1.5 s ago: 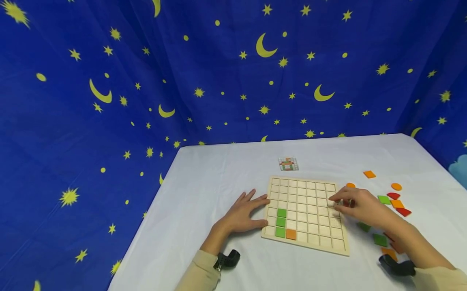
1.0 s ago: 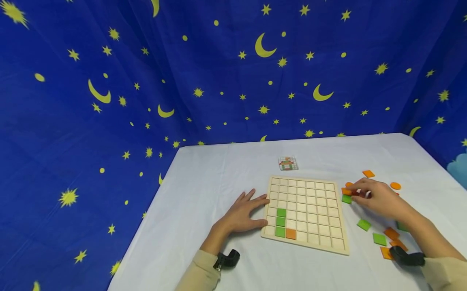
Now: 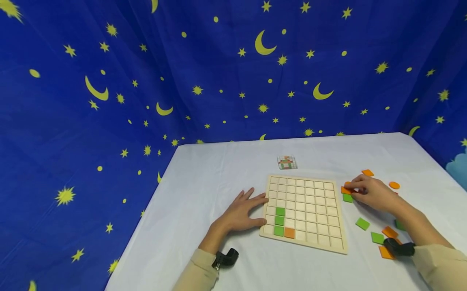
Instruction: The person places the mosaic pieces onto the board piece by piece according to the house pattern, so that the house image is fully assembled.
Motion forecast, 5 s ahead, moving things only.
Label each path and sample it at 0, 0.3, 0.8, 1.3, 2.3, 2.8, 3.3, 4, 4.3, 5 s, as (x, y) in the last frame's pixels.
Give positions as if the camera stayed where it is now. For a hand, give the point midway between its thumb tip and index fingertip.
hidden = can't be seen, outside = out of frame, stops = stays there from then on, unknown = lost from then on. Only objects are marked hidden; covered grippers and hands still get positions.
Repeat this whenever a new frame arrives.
orange square tile: (347, 191) (347, 190) (346, 193) (347, 193) (338, 197) (326, 206) (315, 217) (305, 229) (302, 233) (301, 234)
right hand: (346, 191) (346, 192) (345, 195) (346, 195) (337, 199) (325, 208) (312, 219) (301, 231) (298, 235) (298, 237)

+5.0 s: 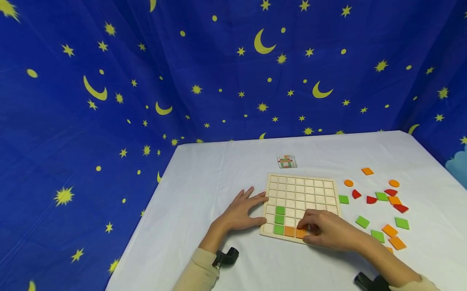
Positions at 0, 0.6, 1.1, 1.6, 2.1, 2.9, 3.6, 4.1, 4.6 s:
green square tile: (363, 221) (363, 221) (363, 221) (363, 221) (363, 221) (362, 222) (341, 224) (326, 230) (315, 234)
right hand: (298, 236) (298, 236) (309, 233) (327, 228) (350, 225) (358, 226) (338, 226) (322, 231) (312, 237)

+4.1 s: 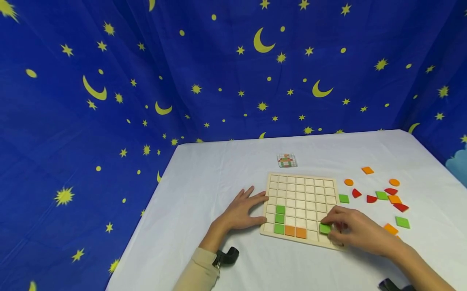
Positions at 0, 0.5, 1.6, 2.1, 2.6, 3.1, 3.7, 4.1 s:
green square tile: (325, 229) (315, 233) stops
green square tile: (379, 233) (379, 233) (379, 233) (379, 233) (379, 233) (379, 232) (369, 228) (351, 223)
right hand: (322, 230) (312, 236) (315, 235) (339, 229) (360, 232) (370, 235) (362, 232) (346, 226)

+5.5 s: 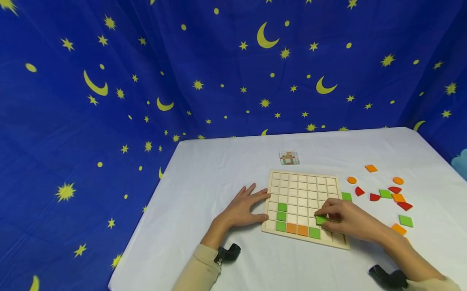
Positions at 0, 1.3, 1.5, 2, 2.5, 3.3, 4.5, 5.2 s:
green square tile: (347, 196) (347, 196) (347, 196) (347, 196) (347, 196) (349, 199) (340, 200) (323, 205)
right hand: (315, 221) (310, 221) (318, 215) (340, 201) (349, 197) (348, 200) (340, 201) (322, 207)

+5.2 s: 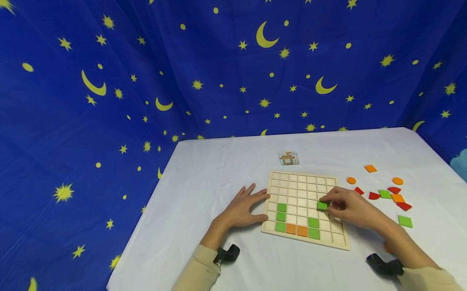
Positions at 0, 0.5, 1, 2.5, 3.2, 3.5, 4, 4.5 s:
green square tile: (323, 205) (315, 210) stops
right hand: (322, 208) (314, 211) (313, 214) (359, 214) (394, 223) (404, 224) (400, 227) (389, 230)

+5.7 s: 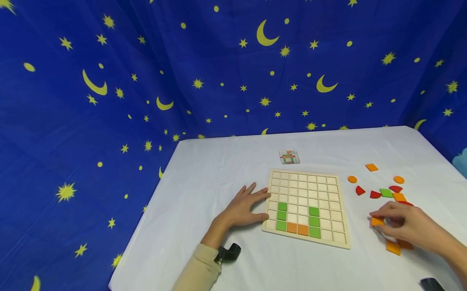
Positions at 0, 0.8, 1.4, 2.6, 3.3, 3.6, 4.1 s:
orange square tile: (377, 221) (346, 208) (328, 200) (313, 202) stops
right hand: (369, 223) (342, 209) (322, 202) (309, 202) (340, 205) (362, 206) (374, 200)

